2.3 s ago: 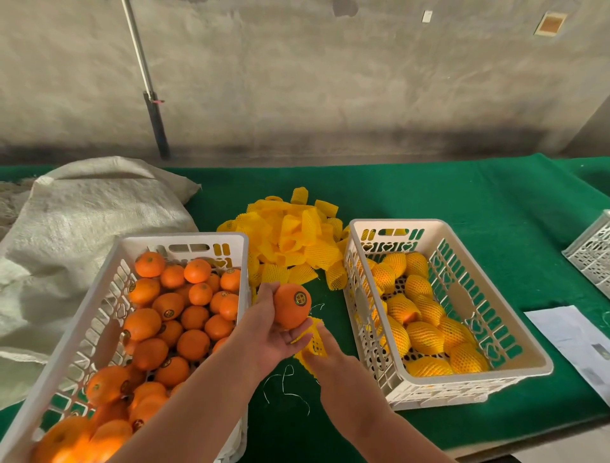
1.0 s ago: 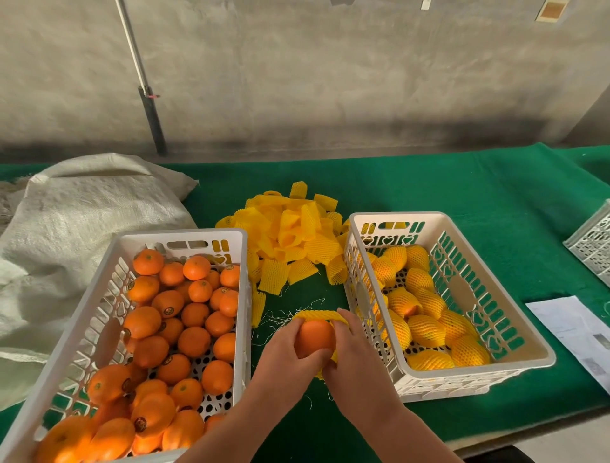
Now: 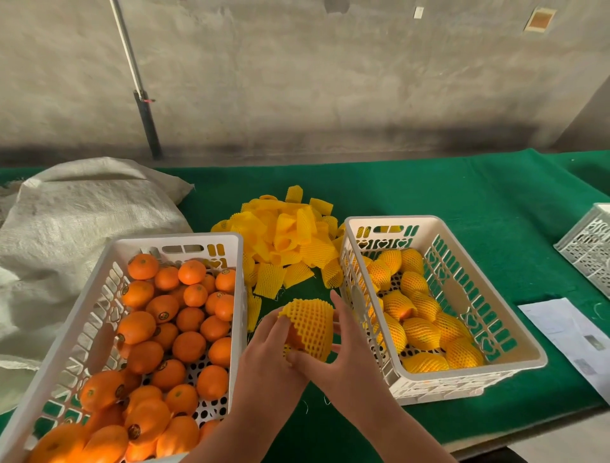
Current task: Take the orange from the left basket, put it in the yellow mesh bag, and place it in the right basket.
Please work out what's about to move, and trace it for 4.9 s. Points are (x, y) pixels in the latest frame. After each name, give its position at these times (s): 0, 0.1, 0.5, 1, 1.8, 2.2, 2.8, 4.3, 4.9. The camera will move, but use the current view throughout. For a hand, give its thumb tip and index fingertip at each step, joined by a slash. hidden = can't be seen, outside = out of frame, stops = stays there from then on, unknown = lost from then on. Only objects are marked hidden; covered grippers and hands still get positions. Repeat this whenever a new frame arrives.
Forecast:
orange with sticker: (304, 331) (307, 332) (338, 326) (295, 337) (413, 365) (415, 367) hidden hidden hidden
yellow foam mesh sleeve: (310, 327) (312, 329) (337, 328) (295, 338) (412, 366) (414, 369) hidden hidden hidden
orange with sticker: (148, 420) (148, 420) (148, 420) (148, 420) (148, 420) (148, 420) hidden (275, 316) (278, 323)
left hand: (318, 357)/(297, 319) (324, 362)/(303, 323) (304, 345)/(318, 331) (290, 323)/(294, 323) (247, 379)/(258, 348) (249, 379)/(262, 353) (206, 354)/(200, 345) (289, 334)/(284, 294) (288, 358)/(294, 320)
right hand: (287, 358)/(331, 289) (288, 349)/(333, 287) (320, 330)/(360, 286) (304, 348)/(326, 299) (389, 353)/(399, 343) (390, 353)/(392, 344) (372, 329)/(373, 327) (369, 321)/(374, 320) (307, 287)/(309, 282)

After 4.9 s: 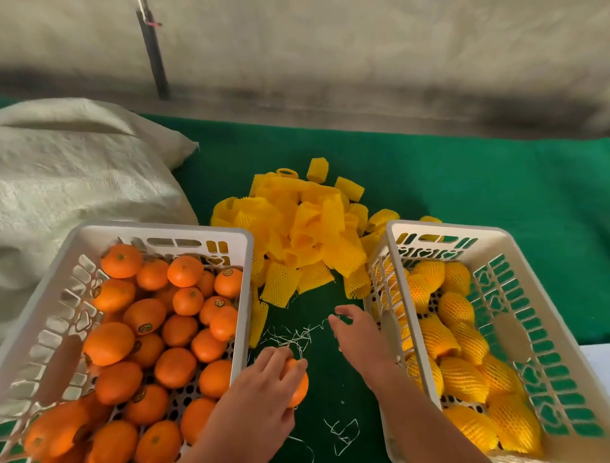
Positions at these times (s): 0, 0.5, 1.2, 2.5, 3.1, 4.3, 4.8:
orange with sticker: (293, 384) (296, 378) (295, 402) outside outside outside outside
yellow foam mesh sleeve: (357, 283) (353, 279) (356, 407) (337, 437) (337, 435) (302, 452) (311, 456)
left hand: (300, 429)/(313, 371) (298, 454)/(307, 388) (302, 414)/(310, 354) outside outside/(317, 451) outside outside
right hand: (331, 314)/(333, 304) (341, 288)/(348, 279) (363, 403)/(360, 385) outside outside outside outside/(371, 410)

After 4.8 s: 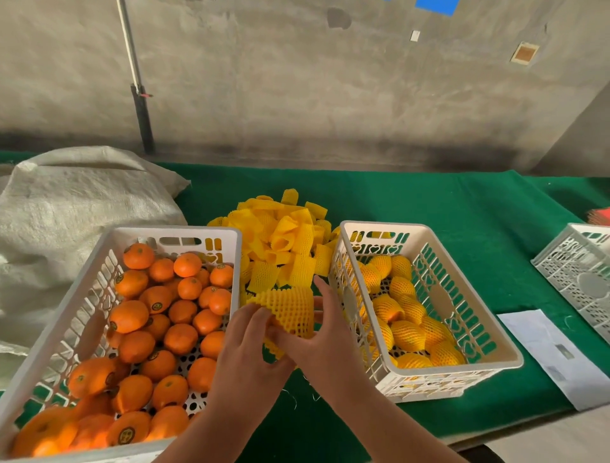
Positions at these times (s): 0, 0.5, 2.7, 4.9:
orange with sticker: (286, 320) (304, 326) hidden hidden
yellow foam mesh sleeve: (286, 316) (303, 327) (387, 283) (387, 283)
left hand: (294, 354)/(269, 312) (266, 305)/(265, 303) (257, 330)/(253, 356) (165, 450)/(168, 404)
right hand: (264, 332)/(314, 271) (284, 338)/(324, 278) (358, 293)/(361, 294) unknown

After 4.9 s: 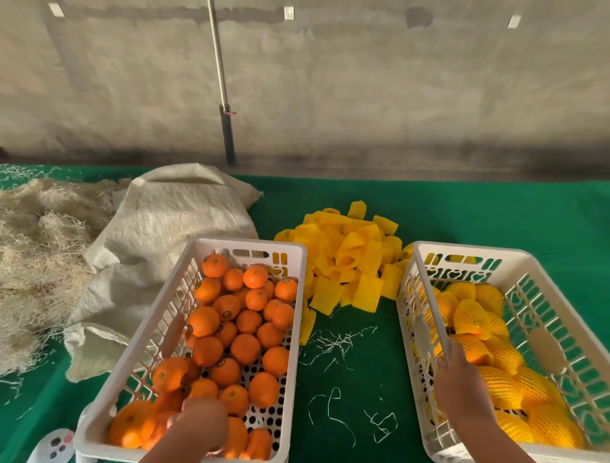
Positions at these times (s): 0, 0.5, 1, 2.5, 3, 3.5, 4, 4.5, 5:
orange with sticker: hidden (235, 362) (329, 323) (337, 344) (347, 348) (347, 359) (349, 363) (345, 362) (337, 353)
yellow foam mesh sleeve: (367, 292) (367, 292) (367, 292) (360, 296) (372, 334) (370, 346) (365, 345) (366, 346) (361, 342)
left hand: (225, 461)/(230, 413) (252, 368)/(240, 358) (349, 337)/(335, 302) (353, 371)/(348, 341) (355, 368)/(359, 328) (353, 377)/(358, 343) (353, 382)/(364, 348) (349, 380)/(355, 346) (345, 369)/(343, 337)

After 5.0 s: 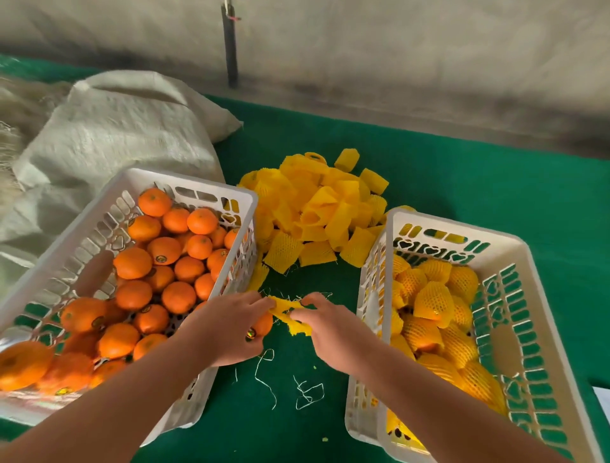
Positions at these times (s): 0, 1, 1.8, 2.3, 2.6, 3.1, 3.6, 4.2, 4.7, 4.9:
orange with sticker: (260, 324) (257, 322) (259, 337) (272, 294) (284, 294) (285, 287) (279, 276) (280, 271) (305, 269) (296, 274)
yellow foam mesh sleeve: (292, 315) (283, 300) (283, 298) (289, 282) (286, 268) (290, 269) (283, 269) (284, 269) (304, 270) (292, 277)
left hand: (264, 343)/(273, 306) (261, 336)/(267, 302) (260, 361)/(273, 331) (278, 294)/(285, 288) (289, 288)/(291, 279) (301, 286)/(290, 280) (296, 282)/(277, 268) (283, 297)/(271, 272) (296, 303)/(303, 279) (276, 261)/(270, 260)
right hand: (313, 332)/(291, 314) (284, 320)/(284, 290) (290, 313)/(281, 281) (296, 308)/(288, 266) (284, 302)/(284, 269) (285, 308)/(289, 273) (285, 297)/(280, 265) (275, 282)/(309, 231) (293, 274)/(325, 233) (284, 287)/(310, 237)

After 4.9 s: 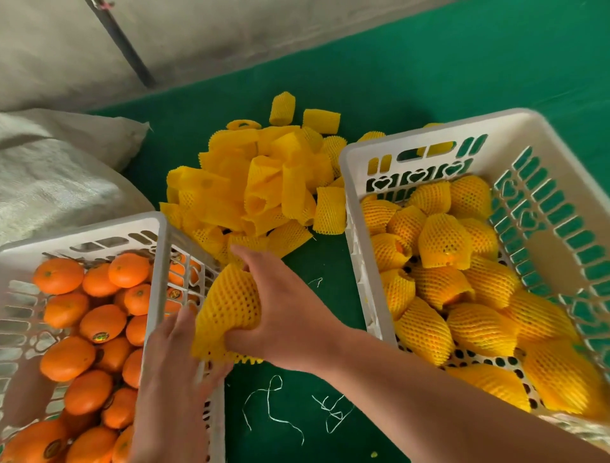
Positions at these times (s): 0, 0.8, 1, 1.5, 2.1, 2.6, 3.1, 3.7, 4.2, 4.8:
orange with sticker: (234, 307) (313, 306) (472, 311) hidden hidden hidden hidden hidden hidden hidden
yellow foam mesh sleeve: (230, 313) (313, 312) (474, 319) (427, 278) (421, 248) (425, 254) stops
yellow foam mesh sleeve: (244, 255) (244, 255) (244, 255) (244, 255) (244, 255) (244, 255) (244, 255) (244, 255) (244, 255) (233, 312)
left hand: (188, 311)/(194, 303) (255, 348)/(264, 327) (231, 397)/(213, 382) (225, 416)/(221, 422) (213, 421)/(221, 428) (222, 446)/(223, 449) outside/(222, 458) (169, 399)/(129, 371) (136, 399)/(134, 415) (157, 398)/(151, 423)
right hand: (221, 334)/(234, 246) (296, 305)/(297, 270) (454, 317)/(455, 265) (410, 284)/(426, 240) (407, 258)/(439, 226) (410, 267)/(424, 243) (254, 285)/(256, 265) (227, 319)/(222, 309) (226, 307)/(237, 307) (211, 309)/(220, 289)

